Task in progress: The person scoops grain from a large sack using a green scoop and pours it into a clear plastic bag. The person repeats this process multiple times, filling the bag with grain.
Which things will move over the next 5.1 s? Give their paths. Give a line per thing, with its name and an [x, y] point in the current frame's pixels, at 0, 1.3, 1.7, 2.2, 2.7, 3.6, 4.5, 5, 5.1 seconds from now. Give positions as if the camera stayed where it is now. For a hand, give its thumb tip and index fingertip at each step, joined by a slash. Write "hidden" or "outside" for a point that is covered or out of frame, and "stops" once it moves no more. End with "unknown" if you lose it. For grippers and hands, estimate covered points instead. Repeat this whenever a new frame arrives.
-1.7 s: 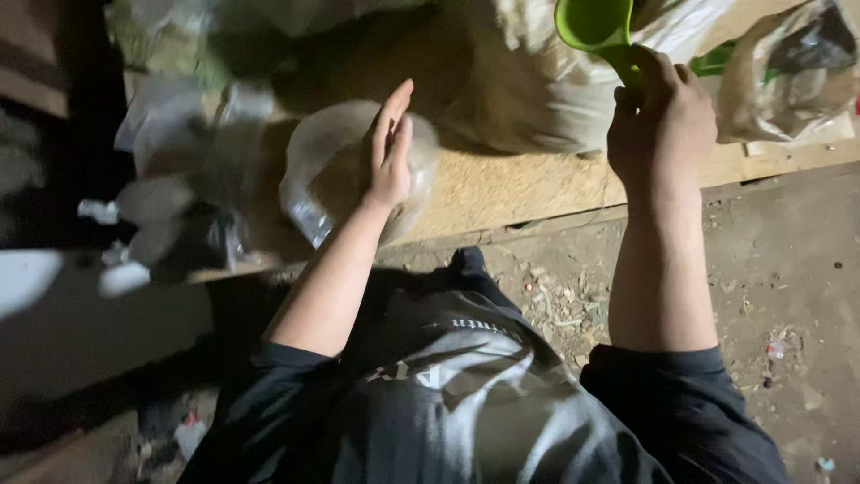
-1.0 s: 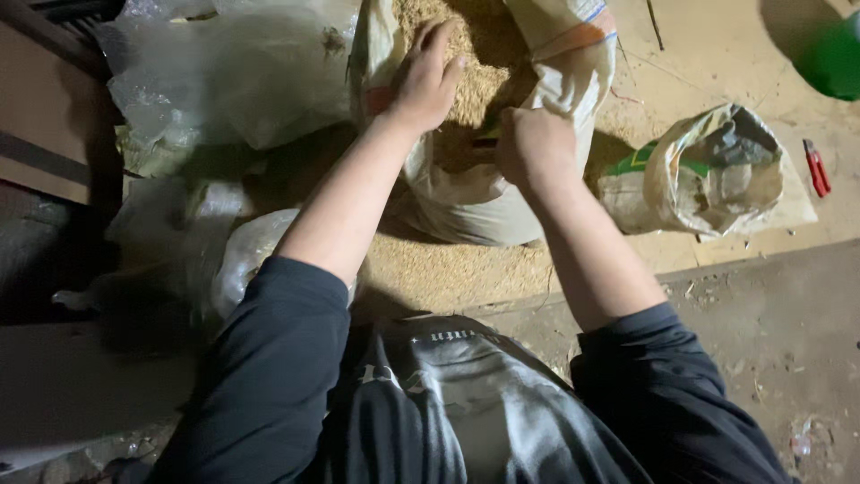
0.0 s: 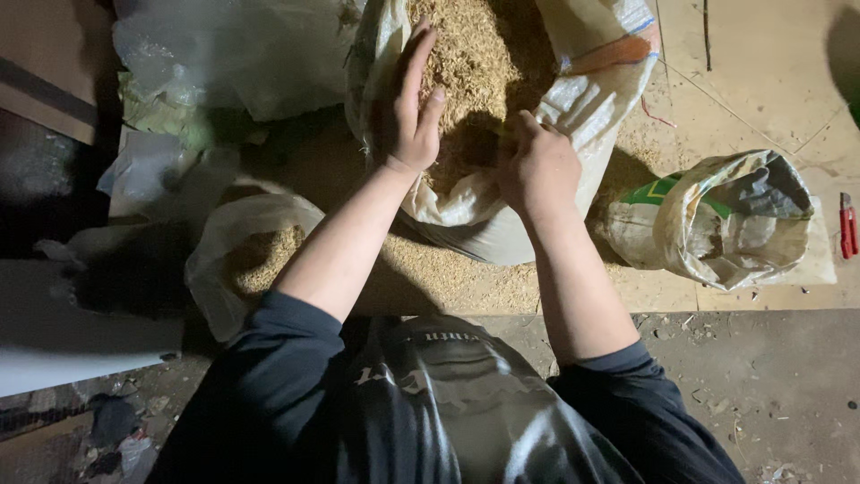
green plastic scoop: [497, 124] [63, 320] [150, 290] [191, 258] [75, 300] [350, 244] [376, 284] [286, 288] [238, 276]
left hand: [440, 85]/[432, 29] [186, 279]/[179, 243] [221, 285]/[217, 254] [254, 277]/[246, 251] [212, 271]/[206, 234] [374, 221]/[375, 170] [372, 309]/[369, 302] [201, 334]/[217, 336] [161, 315]/[184, 307]
right hand: [510, 144]/[518, 116] [264, 300]/[270, 285] [279, 275]/[292, 280] [304, 247]/[312, 252] [281, 285]/[279, 262] [461, 246]/[472, 231] [408, 302]/[421, 286] [341, 271]/[348, 276] [330, 263]/[324, 270]

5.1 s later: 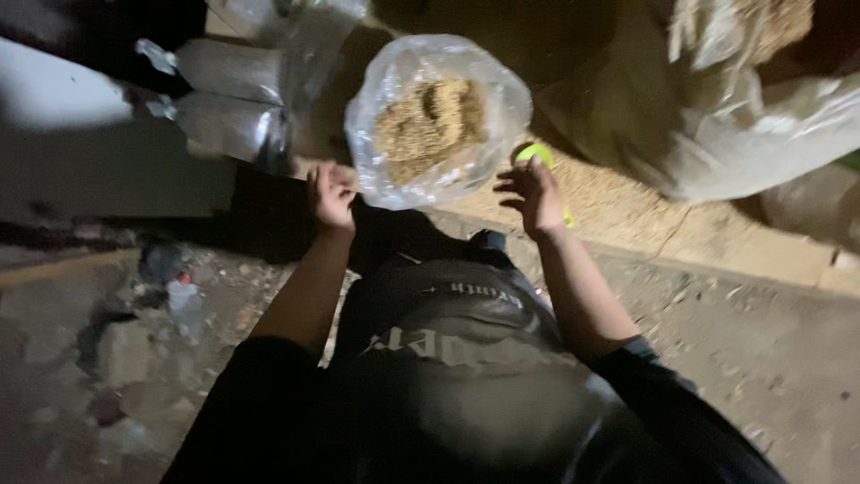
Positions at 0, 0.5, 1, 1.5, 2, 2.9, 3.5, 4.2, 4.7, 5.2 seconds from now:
clear plastic bag of grain: [437, 124] [452, 95] [468, 86] [434, 57] [393, 58] [371, 108] [403, 129] [427, 139] [456, 105] [473, 90]
left hand: [316, 169]/[331, 168] [395, 85]/[390, 75] [389, 50]/[378, 45] outside outside [247, 44]/[261, 62] [297, 78]/[315, 95] [386, 119]/[388, 115] [383, 11]/[400, 25] [386, 98]/[375, 110]
right hand: [534, 161]/[514, 167] [519, 148]/[521, 149] [616, 118]/[628, 99] [602, 77]/[614, 59] [559, 105]/[585, 65] [513, 122]/[480, 116] [516, 132]/[502, 135] [498, 165]/[509, 148] [575, 126]/[581, 106] [568, 144]/[552, 152]

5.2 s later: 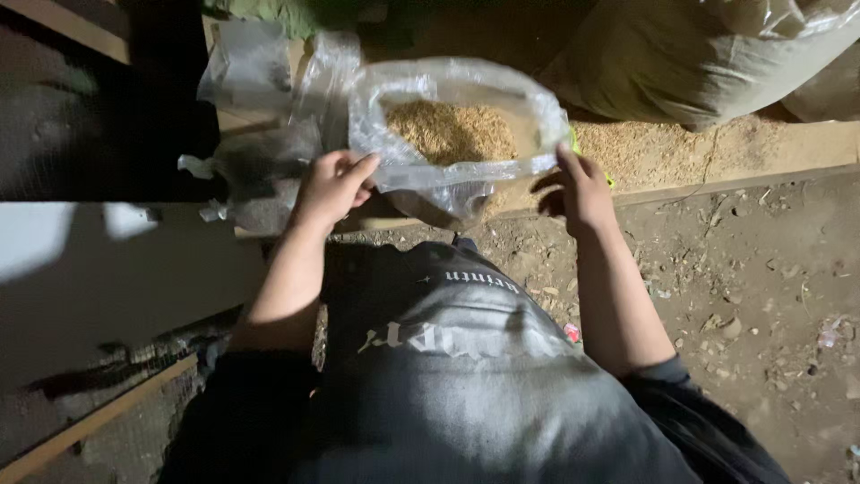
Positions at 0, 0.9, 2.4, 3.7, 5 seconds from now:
green plastic scoop: [575, 142] [575, 142] [575, 142] [689, 121] outside
clear plastic bag of grain: [454, 137] [463, 138] [345, 102] stops
left hand: [375, 160]/[367, 173] [379, 139]/[383, 139] [476, 149]/[482, 153] [615, 156]/[605, 156] outside
right hand: [563, 150]/[548, 160] [544, 162]/[546, 168] [617, 156]/[623, 155] [707, 144]/[696, 149] outside

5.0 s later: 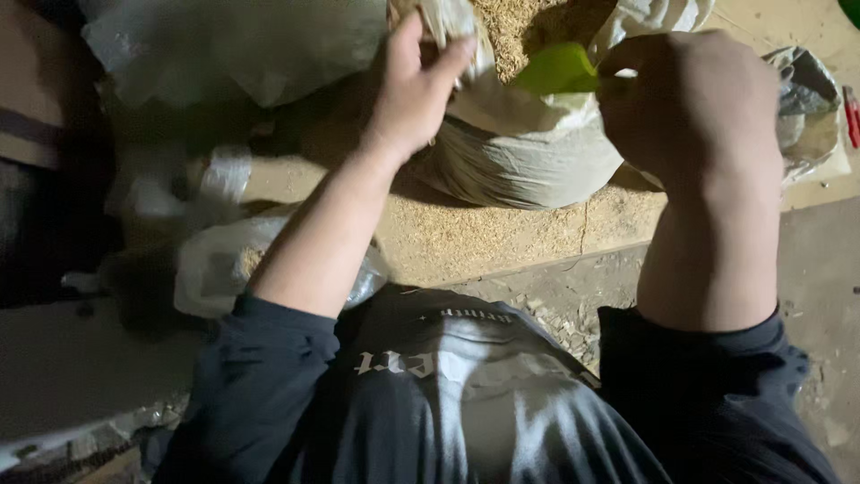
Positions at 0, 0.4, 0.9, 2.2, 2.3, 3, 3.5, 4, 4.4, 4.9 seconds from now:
green plastic scoop: [571, 74] [534, 93] [538, 69] outside outside outside outside outside [384, 61] [271, 200]
left hand: [473, 38]/[468, 22] [451, 109]/[445, 72] [446, 123]/[435, 79] outside outside outside [438, 28]/outside [346, 93]/[340, 47] [242, 164]/[244, 125] [188, 249]/[196, 217]
right hand: [618, 85]/[612, 75] [570, 95]/[564, 93] [572, 76]/[581, 92] [583, 6]/outside [587, 6]/outside outside outside outside [430, 71]/[430, 58] [319, 199]/[306, 185]

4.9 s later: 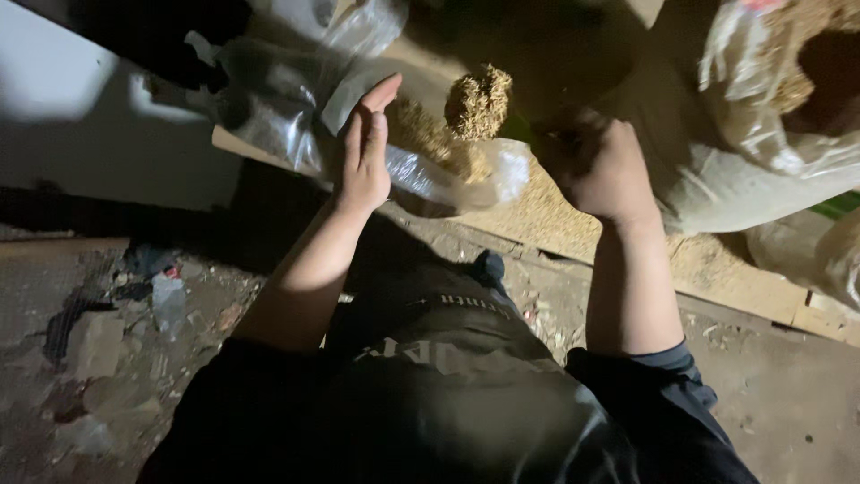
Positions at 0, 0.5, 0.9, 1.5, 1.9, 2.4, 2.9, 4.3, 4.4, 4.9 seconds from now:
green plastic scoop: [497, 117] [439, 139] [566, 148] [480, 144] [437, 135] [791, 121] [800, 176] [838, 70] [852, 60] outside
left hand: [375, 115]/[391, 83] [370, 147]/[385, 117] [417, 159]/[427, 131] [377, 145]/[384, 129] [323, 164]/[332, 151] [485, 126]/[484, 110] [811, 87]/[824, 73] [830, 29]/outside [847, 12]/outside outside
right hand: [545, 146]/[542, 125] [489, 175]/[487, 168] [587, 189]/[592, 180] [522, 192]/[520, 177] [486, 171]/[481, 152] [805, 191]/[822, 156] [859, 187]/[840, 198] [848, 80]/outside outside outside

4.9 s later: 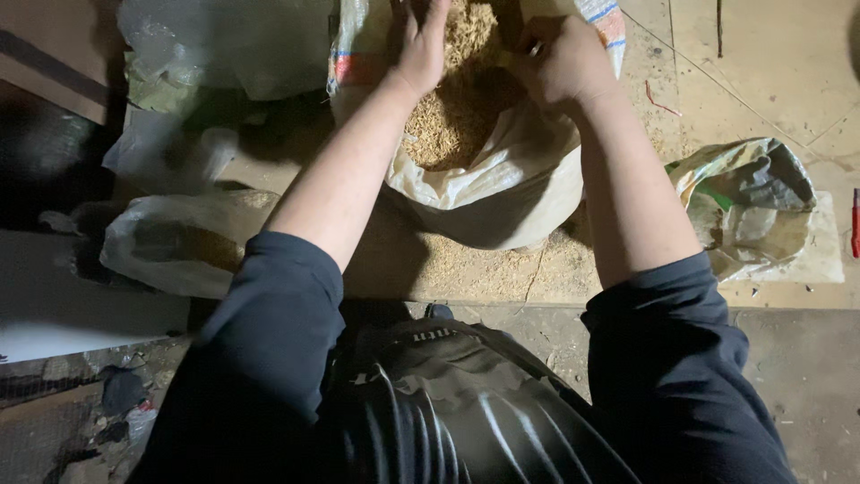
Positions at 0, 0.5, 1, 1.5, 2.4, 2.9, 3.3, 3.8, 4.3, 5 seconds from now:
green plastic scoop: [492, 48] [476, 48] [447, 82] [297, 167] [250, 224] [269, 211] [421, 143] [415, 140] [463, 91] [466, 113]
left hand: outside [399, 16]/outside [308, 57]/[331, 19] [164, 163]/[197, 114] [116, 239]/[141, 199] [162, 207]/[163, 176] [294, 156]/[300, 129] [356, 95]/[348, 94] [350, 104]/[330, 86] [419, 127]/[424, 70]
right hand: [507, 63]/[527, 45] [507, 63]/[520, 59] [476, 100]/[487, 93] [340, 184]/[347, 172] [269, 221]/[282, 219] [306, 238]/[302, 218] [445, 189]/[454, 171] [443, 170]/[454, 156] [491, 115]/[505, 105] [495, 117]/[498, 114]

